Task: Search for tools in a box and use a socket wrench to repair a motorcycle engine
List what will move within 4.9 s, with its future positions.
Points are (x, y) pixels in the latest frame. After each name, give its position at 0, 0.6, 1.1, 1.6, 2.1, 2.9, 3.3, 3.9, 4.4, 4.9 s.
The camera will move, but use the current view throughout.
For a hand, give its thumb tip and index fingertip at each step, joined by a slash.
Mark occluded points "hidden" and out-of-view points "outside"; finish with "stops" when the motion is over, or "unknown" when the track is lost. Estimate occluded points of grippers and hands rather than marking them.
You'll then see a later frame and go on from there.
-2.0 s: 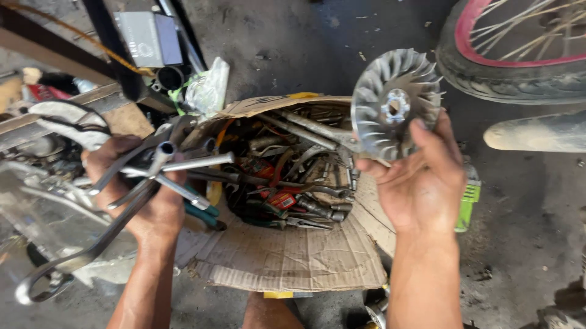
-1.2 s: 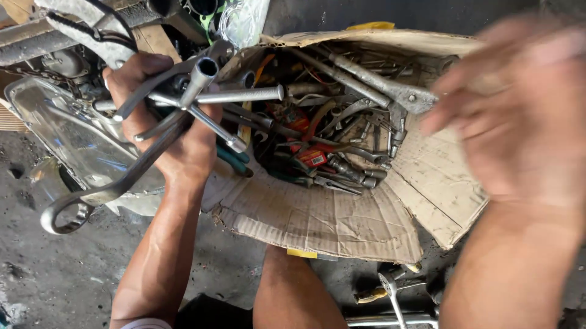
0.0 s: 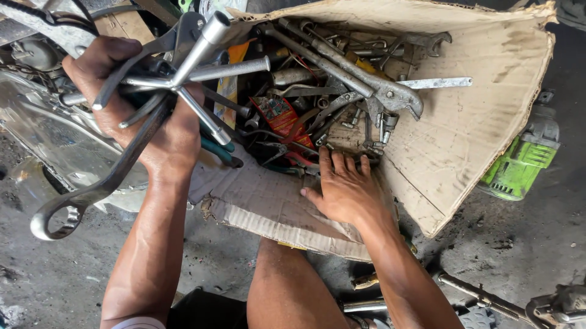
bunch of wrenches and pliers: (167, 87) (168, 88) (167, 85) (172, 95) (171, 89) (178, 83) (182, 82) (180, 84) (176, 90) (175, 91)
red packet: (284, 123) (284, 123) (279, 122) (325, 86) (322, 92) (324, 109) stops
long combination wrench: hidden hidden hidden (309, 78) (308, 98) (321, 108) stops
green-handled pliers: (291, 170) (291, 170) (291, 170) (291, 170) (291, 170) (291, 170) (297, 166) (291, 159) (279, 152) (271, 147)
steel socket: (339, 159) (339, 159) (339, 159) (339, 159) (339, 159) (339, 159) (339, 164) (338, 170) (338, 173) (356, 131)
left hand: (188, 70)/(135, 56) (189, 69)/(133, 56) (187, 75)/(132, 56) (194, 82)/(151, 62) (187, 70)/(146, 56) (194, 77)/(149, 50) (194, 74)/(151, 49) (178, 73)/(144, 50) (197, 73)/(146, 56) (197, 66)/(148, 55)
right hand: (302, 189)/(323, 147) (295, 165)/(305, 136) (297, 163)/(310, 153) (356, 84)/(371, 56) (348, 86)/(353, 65) (314, 202)/(327, 188) (310, 185)/(330, 158) (310, 181)/(338, 150) (331, 166)/(341, 173) (351, 116)/(351, 117)

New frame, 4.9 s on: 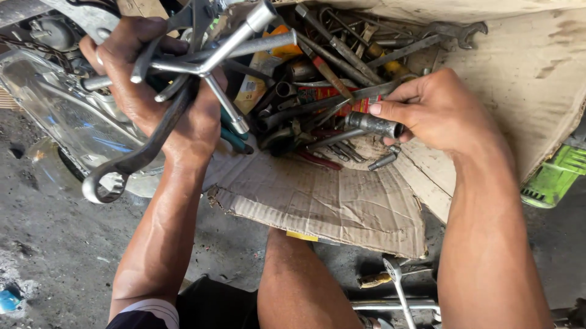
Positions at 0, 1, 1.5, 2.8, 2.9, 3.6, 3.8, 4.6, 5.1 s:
bunch of wrenches and pliers: (190, 73) (193, 73) (185, 67) (185, 71) (180, 70) (176, 72) stops
red packet: (339, 99) (327, 94) (309, 146) (329, 165) (324, 164) (320, 146) (320, 145) (336, 156) (336, 156)
long combination wrench: (334, 101) (302, 110) hidden hidden hidden hidden hidden hidden hidden
steel socket: (375, 125) (357, 161) hidden hidden hidden hidden hidden hidden hidden
yellow-handled screwdriver: (386, 60) (386, 60) (386, 60) (412, 78) (414, 84) stops
L-shaped socket wrench: hidden (409, 126) (398, 126) hidden hidden (372, 137) (372, 134) hidden hidden
left hand: (214, 48)/(164, 34) (213, 65)/(163, 37) (189, 47)/(153, 25) (203, 60)/(172, 41) (206, 57)/(169, 41) (190, 54)/(154, 39) (188, 52)/(150, 41) (195, 53)/(157, 41) (190, 51)/(154, 37)
right hand: (370, 109)/(370, 110) (313, 110)/(349, 45) (321, 197)/(312, 150) (353, 132)/(361, 104) (357, 153)/(361, 125) (342, 198)/(349, 157) (344, 202)/(345, 153) (327, 103)/(333, 32) (345, 131)/(340, 63)

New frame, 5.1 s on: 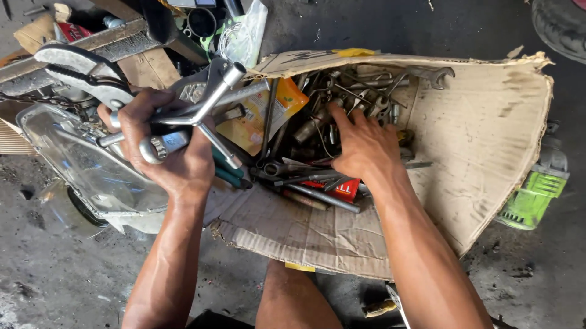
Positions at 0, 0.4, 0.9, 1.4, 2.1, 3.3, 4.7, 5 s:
bunch of wrenches and pliers: (183, 121) (181, 121) (176, 130) (230, 234) (313, 156) hidden hidden hidden
yellow-orange pouch: (266, 115) (266, 115) (266, 115) (266, 115) (266, 115) (342, 166) (346, 184) (346, 184)
thin hex key: hidden hidden (316, 176) (353, 183) (426, 197) hidden hidden hidden
gray metal bar tool: hidden hidden hidden hidden hidden hidden (363, 136) (345, 84)
left hand: (199, 108)/(169, 101) (201, 111)/(170, 101) (186, 111)/(154, 115) (259, 213)/(223, 204) (345, 203)/(424, 201) (314, 111)/(281, 78) (366, 124)/(382, 113) (339, 96)/(358, 54)
right hand: (340, 165)/(332, 103) (345, 157)/(338, 123) (336, 181)/(340, 161) (339, 195)/(346, 161) (467, 189)/(447, 174) (447, 183)/(438, 176) stops

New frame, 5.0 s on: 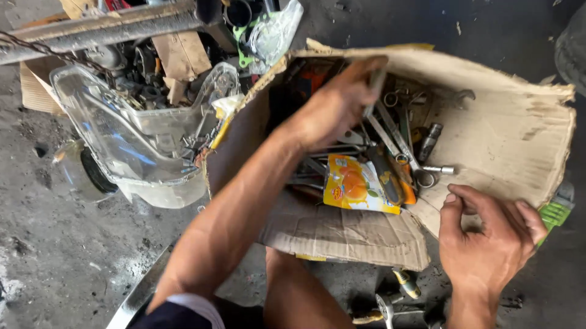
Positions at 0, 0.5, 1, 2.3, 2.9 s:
yellow-orange pouch: (359, 185) (359, 185) (392, 161) (403, 84) (403, 84)
gray metal bar tool: (374, 90) hidden hidden hidden (482, 269)
left hand: (367, 99)/(389, 63) (294, 198)/(339, 148) (311, 145)/(358, 121) (356, 231)/(372, 219) (402, 178)/(422, 170)
right hand: (462, 198)/(453, 190) (456, 197)/(449, 189) (466, 200)/(456, 194) (460, 235)/(503, 202) (449, 279)/(442, 275)

